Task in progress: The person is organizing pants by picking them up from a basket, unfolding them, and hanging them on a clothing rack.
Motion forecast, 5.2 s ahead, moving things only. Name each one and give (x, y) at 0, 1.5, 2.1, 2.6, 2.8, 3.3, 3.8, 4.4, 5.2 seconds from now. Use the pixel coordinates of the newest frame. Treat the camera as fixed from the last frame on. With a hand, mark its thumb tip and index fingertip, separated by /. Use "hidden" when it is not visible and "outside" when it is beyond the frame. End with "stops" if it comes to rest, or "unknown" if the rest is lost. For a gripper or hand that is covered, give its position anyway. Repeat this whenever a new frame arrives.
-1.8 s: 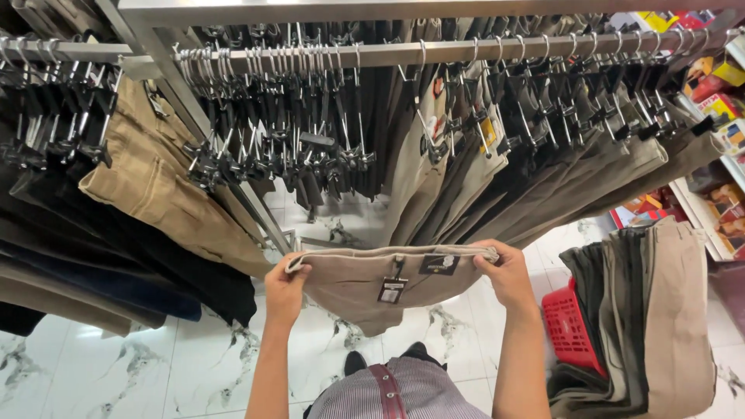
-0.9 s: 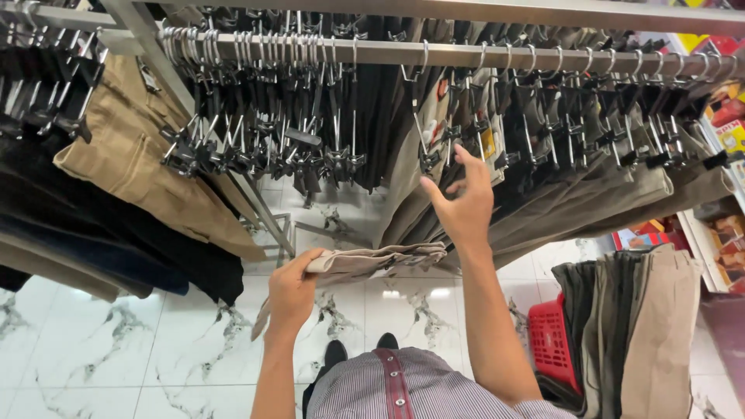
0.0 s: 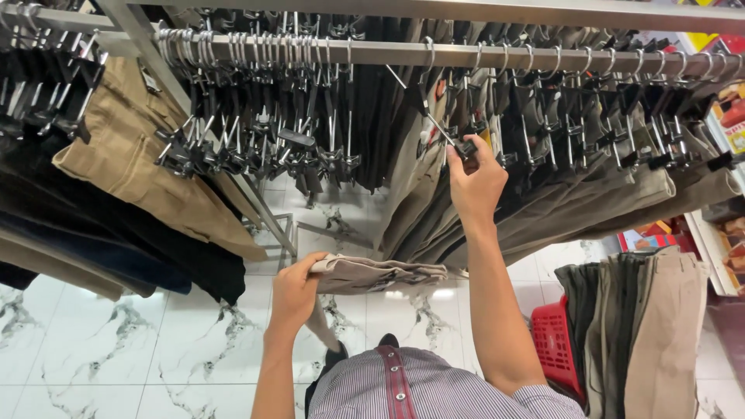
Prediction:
beige pants with black tags: (372, 275) (368, 279) (383, 257) (390, 257) (382, 253) stops
black and metal clip hanger: (421, 105) (436, 102) (432, 243) (433, 233) (425, 237) (423, 248) (423, 250) stops
left hand: (317, 271)/(328, 258) (316, 274)/(328, 262) (344, 245)/(344, 241) (348, 236)/(349, 231) (346, 236)/(346, 233) (349, 233)/(351, 231) (348, 239)/(348, 240) (357, 241)/(351, 236) (374, 262)/(353, 245)
right hand: (450, 150)/(464, 139) (470, 140)/(470, 145) (480, 257)/(476, 262) (476, 248)/(475, 249) (469, 249)/(470, 248) (457, 258)/(457, 257) (454, 258)/(453, 263) stops

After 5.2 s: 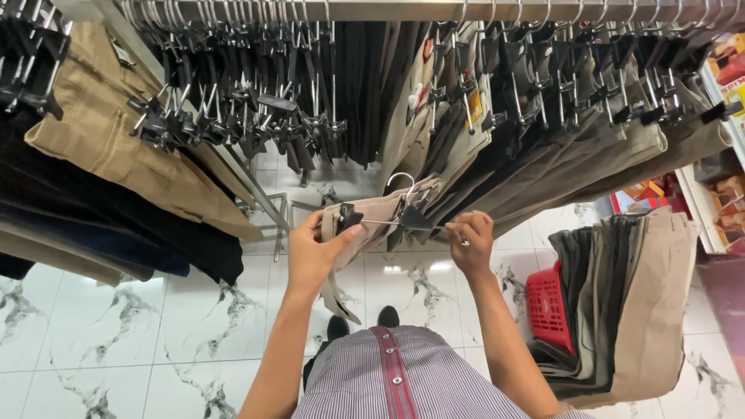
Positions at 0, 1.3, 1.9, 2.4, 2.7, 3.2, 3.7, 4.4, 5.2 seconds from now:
beige pants with black tags: (375, 221) (371, 213) (358, 227) (357, 230) (366, 223) (371, 252) (374, 257) (371, 250) (367, 260)
black and metal clip hanger: (412, 220) (404, 219) (388, 203) (384, 198) (391, 192) (383, 213) (395, 207) (397, 214) (388, 214)
left hand: (366, 228)/(344, 214) (352, 245)/(332, 218) (327, 234)/(306, 206) (308, 216)/(301, 208) (329, 211)/(319, 206) (373, 230)/(364, 211) (359, 220)/(358, 214) (376, 220)/(369, 217) (370, 220)/(365, 223)
right hand: (447, 224)/(447, 228) (466, 223)/(449, 207) (459, 202)/(446, 190) (459, 203)/(463, 173) (457, 186)/(478, 170) (366, 222)/(367, 201) (390, 210)/(395, 190) (388, 218)/(392, 201) (409, 212)/(422, 172)

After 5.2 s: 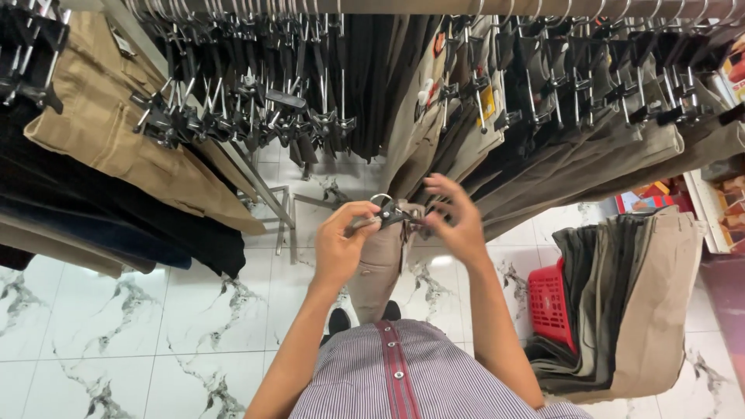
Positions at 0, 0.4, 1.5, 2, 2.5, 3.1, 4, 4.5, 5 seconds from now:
beige pants with black tags: (377, 262) (376, 262) (357, 242) (402, 242) (404, 257) (402, 253) (409, 223) (409, 216) (398, 221)
black and metal clip hanger: (399, 215) (402, 226) (371, 206) (362, 209) (343, 211) (345, 201) (356, 180) (357, 176) (367, 184)
left hand: (380, 221)/(375, 224) (381, 233)/(375, 238) (272, 211)/(267, 209) (398, 228)/(367, 185) (422, 224)/(422, 201) (414, 214)/(413, 183) (421, 176)/(419, 166) (424, 170)/(420, 161) (388, 186)/(373, 151)
right hand: (419, 213)/(433, 172) (433, 233)/(429, 211) (442, 219)/(451, 202) (419, 216)/(435, 195) (418, 231)/(428, 204) (416, 217)/(422, 200) (431, 187)/(433, 175) (426, 178)/(431, 170) (433, 180)/(436, 171)

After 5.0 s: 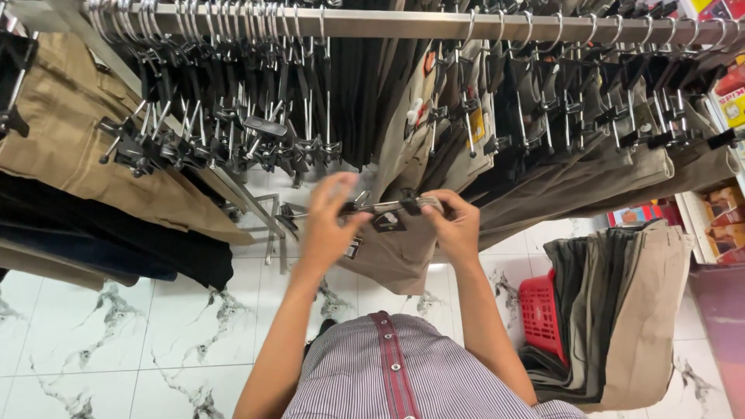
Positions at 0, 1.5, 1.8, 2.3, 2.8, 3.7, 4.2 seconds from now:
beige pants with black tags: (384, 247) (359, 244) (364, 267) (370, 275) (353, 304) (457, 354) (456, 369)
black and metal clip hanger: (353, 208) (368, 206) (379, 245) (382, 253) (378, 284) (486, 333) (494, 343)
left hand: (373, 213)/(358, 176) (291, 205)/(285, 193) (296, 264)/(294, 239) (301, 267)/(294, 243) (297, 293)/(290, 267) (440, 339)/(455, 334) (409, 326)/(414, 311)
right hand: (421, 205)/(424, 195) (440, 227)/(442, 204) (454, 261)/(452, 241) (459, 273)/(458, 248) (459, 302)/(465, 274) (486, 315)/(483, 293) (547, 337)/(519, 336)

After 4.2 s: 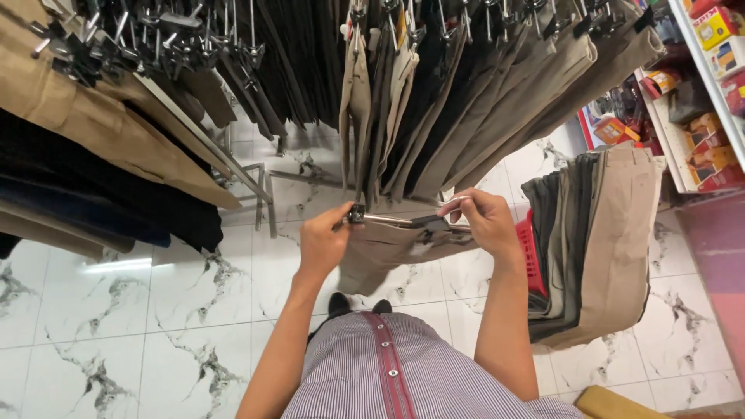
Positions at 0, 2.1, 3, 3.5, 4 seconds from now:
beige pants with black tags: (390, 248) (412, 212) (411, 233) (433, 216) (429, 215)
black and metal clip hanger: (424, 221) (459, 196) (435, 197) (477, 188) (458, 184)
right hand: (460, 197)/(442, 208) (495, 178)/(484, 187) (465, 178)/(457, 191) (498, 164)/(488, 173) (475, 168)/(467, 175)

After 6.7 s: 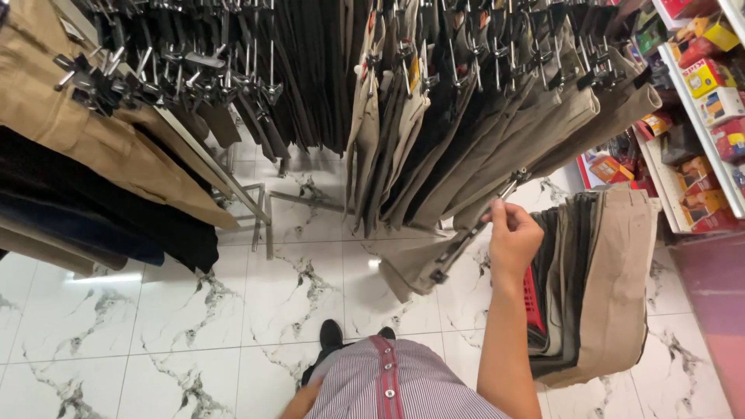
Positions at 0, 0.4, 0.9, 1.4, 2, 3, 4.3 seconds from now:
beige pants with black tags: (436, 254) (438, 245) (433, 241) (440, 240) (435, 237) (437, 246) (441, 259)
black and metal clip hanger: (477, 227) (464, 220) (467, 221) (491, 220) (456, 214) (486, 224) (477, 231)
left hand: (295, 412)/(300, 392) (429, 284)/(412, 234) (455, 296)/(450, 274) (439, 305)/(433, 266) (305, 367)/(306, 368) (303, 360)/(305, 361) (298, 370)/(303, 371)
right hand: (495, 200)/(489, 204) (483, 198)/(478, 202) (487, 204)/(479, 206) (511, 201)/(499, 208) (496, 201)/(483, 210) (513, 210)/(499, 216) (490, 205)/(481, 214)

